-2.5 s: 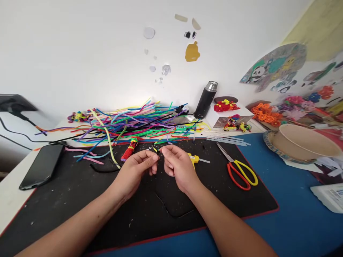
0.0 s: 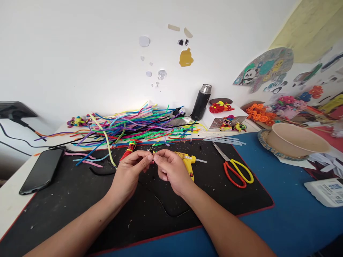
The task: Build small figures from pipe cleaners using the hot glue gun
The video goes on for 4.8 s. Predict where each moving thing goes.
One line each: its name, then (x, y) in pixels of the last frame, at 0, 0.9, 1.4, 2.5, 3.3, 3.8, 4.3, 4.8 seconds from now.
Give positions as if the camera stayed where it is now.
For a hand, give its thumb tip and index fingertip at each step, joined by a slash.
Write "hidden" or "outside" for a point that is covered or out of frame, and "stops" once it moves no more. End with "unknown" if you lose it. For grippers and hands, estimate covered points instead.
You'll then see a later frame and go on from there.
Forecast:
left hand: (153, 156)/(152, 158) (155, 159)/(156, 160) (154, 158)/(156, 157) (150, 154)/(150, 166) (153, 155)/(157, 152) (153, 154)/(152, 155) stops

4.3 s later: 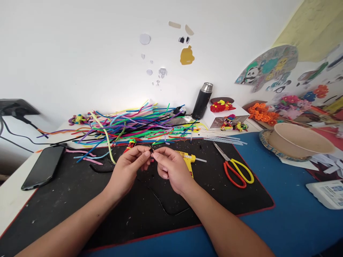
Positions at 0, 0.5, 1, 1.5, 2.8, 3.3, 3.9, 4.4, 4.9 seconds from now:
left hand: (151, 152)/(151, 153) (152, 153)/(152, 152) (154, 155)/(152, 153) (153, 155)/(150, 154) (158, 157)/(153, 160) stops

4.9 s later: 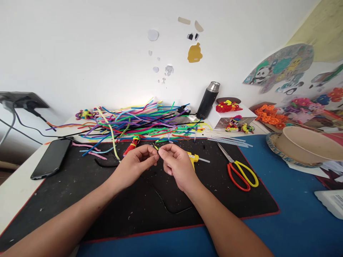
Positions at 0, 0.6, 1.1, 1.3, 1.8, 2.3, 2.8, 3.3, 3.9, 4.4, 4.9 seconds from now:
yellow hot glue gun: (192, 159) (192, 159) (192, 159) (192, 159) (192, 159) (192, 159) (186, 163) (189, 161) (174, 142) (173, 140) (170, 145)
small black pipe cleaner piece: (158, 153) (156, 151) (156, 151) (156, 151) (154, 146) (150, 143) (146, 145) (149, 147) (142, 140) (140, 134) (142, 136)
left hand: (161, 155)/(157, 159) (158, 151)/(153, 158) (159, 153)/(152, 158) (158, 151)/(152, 157) (156, 149)/(150, 154) (152, 146)/(149, 151) (149, 149)/(146, 154) (151, 154)/(147, 157) (142, 140)/(141, 146) (142, 137)/(138, 143) (144, 138)/(139, 146)
right hand: (159, 149)/(161, 153) (157, 150)/(159, 154) (156, 152)/(160, 156) (157, 151)/(161, 155) (163, 145)/(166, 150) (161, 143)/(168, 155) (189, 163)/(195, 169) (187, 164)/(196, 171) (169, 144)/(169, 145) (171, 144)/(164, 151) (167, 146)/(162, 158)

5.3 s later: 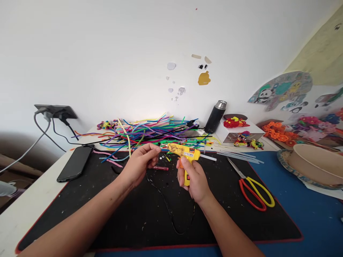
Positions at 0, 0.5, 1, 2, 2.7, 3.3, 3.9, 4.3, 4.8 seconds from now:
yellow hot glue gun: (187, 155) (188, 155) (188, 155) (188, 156) (188, 155) (188, 156) (187, 156) (189, 155) (193, 160)
small black pipe cleaner piece: (159, 145) (160, 145) (160, 145) (160, 146) (160, 145) (160, 145) (159, 145) (156, 142) (116, 117)
left hand: (163, 148)/(157, 155) (163, 149)/(157, 156) (163, 149)/(158, 155) (164, 149)/(158, 154) (163, 149)/(158, 155) (162, 148)/(157, 154) (163, 148)/(157, 155) (159, 146)/(154, 152) (125, 122)/(119, 129)
right hand: (182, 156)/(176, 168) (183, 157)/(177, 169) (183, 156)/(178, 170) (182, 157)/(178, 169) (183, 156)/(178, 170) (182, 157)/(178, 170) (181, 157)/(177, 171) (185, 155)/(178, 164) (190, 157)/(184, 164)

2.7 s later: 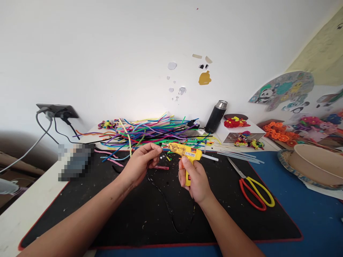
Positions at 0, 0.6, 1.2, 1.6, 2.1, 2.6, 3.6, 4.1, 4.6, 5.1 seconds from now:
yellow hot glue gun: (189, 155) (188, 155) (187, 156) (189, 154) (194, 159) (201, 170) stops
small black pipe cleaner piece: (161, 145) (160, 144) (160, 144) (156, 142) (117, 116) (140, 131) (153, 139) (156, 141) (158, 143) (161, 146)
left hand: (164, 148)/(158, 154) (163, 148)/(158, 154) (163, 147)/(158, 154) (160, 145)/(154, 151) (126, 122)/(120, 128) (143, 137)/(140, 143) (156, 144)/(153, 147) (159, 146)/(155, 150) (162, 148)/(157, 152) (165, 150)/(160, 154)
right hand: (183, 156)/(179, 169) (183, 156)/(178, 169) (182, 157)/(177, 170) (186, 154)/(178, 164) (190, 156)/(184, 163) (195, 165)/(193, 179) (172, 182)/(172, 183) (171, 182)/(170, 183) (170, 183)/(169, 184) (168, 183)/(167, 184)

